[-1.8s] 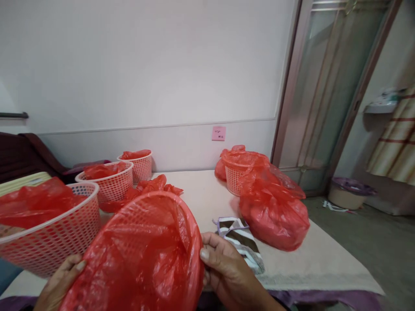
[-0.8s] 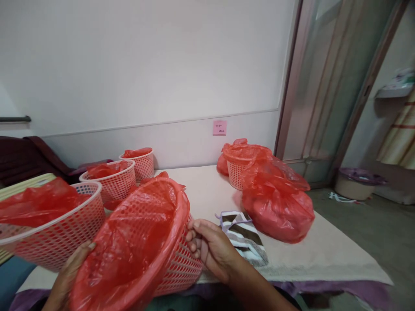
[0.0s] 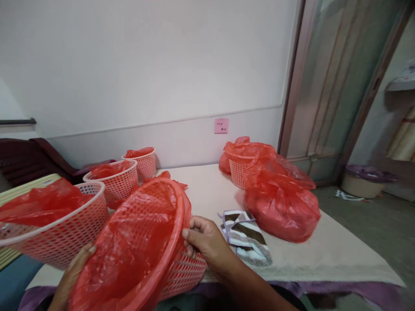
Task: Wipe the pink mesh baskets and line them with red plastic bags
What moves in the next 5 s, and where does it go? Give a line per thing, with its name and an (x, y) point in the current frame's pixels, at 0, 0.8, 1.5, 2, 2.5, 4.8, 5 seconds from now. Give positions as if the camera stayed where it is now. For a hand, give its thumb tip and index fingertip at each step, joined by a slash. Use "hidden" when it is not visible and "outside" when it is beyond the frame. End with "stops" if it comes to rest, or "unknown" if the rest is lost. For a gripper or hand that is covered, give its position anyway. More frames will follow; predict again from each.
pink mesh basket with red liner: (139, 249) (150, 253) (155, 249) (155, 253) (148, 253) (140, 257) (138, 257)
right hand: (179, 231)/(188, 237) (185, 241)/(189, 245) (212, 217)/(209, 227) (209, 224)/(210, 231) (210, 236)/(210, 239) (206, 270)/(201, 275) (200, 266)/(204, 274)

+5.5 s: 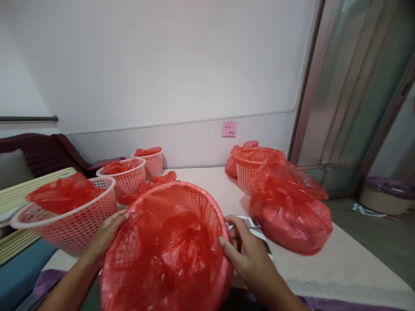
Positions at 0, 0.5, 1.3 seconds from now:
pink mesh basket with red liner: (167, 249) (178, 225) (179, 230)
left hand: (133, 214)/(135, 211) (142, 199)/(144, 200) (139, 218)/(140, 220)
right hand: (221, 234)/(222, 223) (225, 206)/(224, 203) (215, 263)/(200, 251)

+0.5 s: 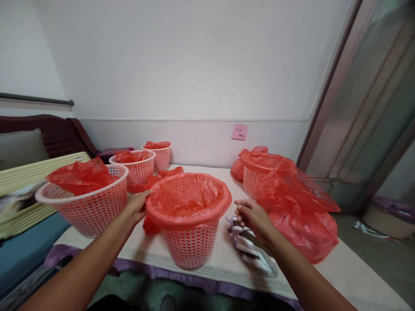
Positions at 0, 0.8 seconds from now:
left hand: (157, 189)/(158, 190) (157, 206)/(157, 208)
right hand: (238, 206)/(237, 202) (228, 256)/(214, 244)

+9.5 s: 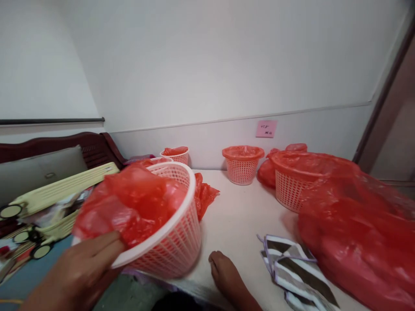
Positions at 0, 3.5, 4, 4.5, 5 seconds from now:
pink mesh basket: (156, 225) (168, 210) (168, 210) (168, 210) (172, 215)
filled red plastic bag: (130, 206) hidden (249, 186) stops
striped cloth: (298, 275) (298, 275) (298, 275) (298, 275) (289, 264)
left hand: (122, 260)/(120, 266) (257, 198)/(250, 189) (288, 262)/(289, 243) (206, 251)/(202, 244) (146, 211)/(146, 210)

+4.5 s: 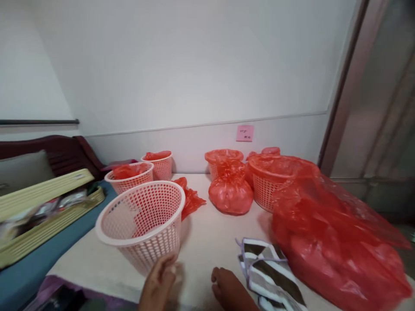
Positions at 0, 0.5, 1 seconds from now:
pink mesh basket: (144, 226) (149, 225) (149, 262)
striped cloth: (270, 275) (264, 267) (262, 265)
left hand: (176, 265)/(175, 256) (109, 225)/(111, 224) (87, 280)/(92, 251)
right hand: (216, 282)/(213, 279) (267, 286)/(269, 283) (275, 302)/(266, 286)

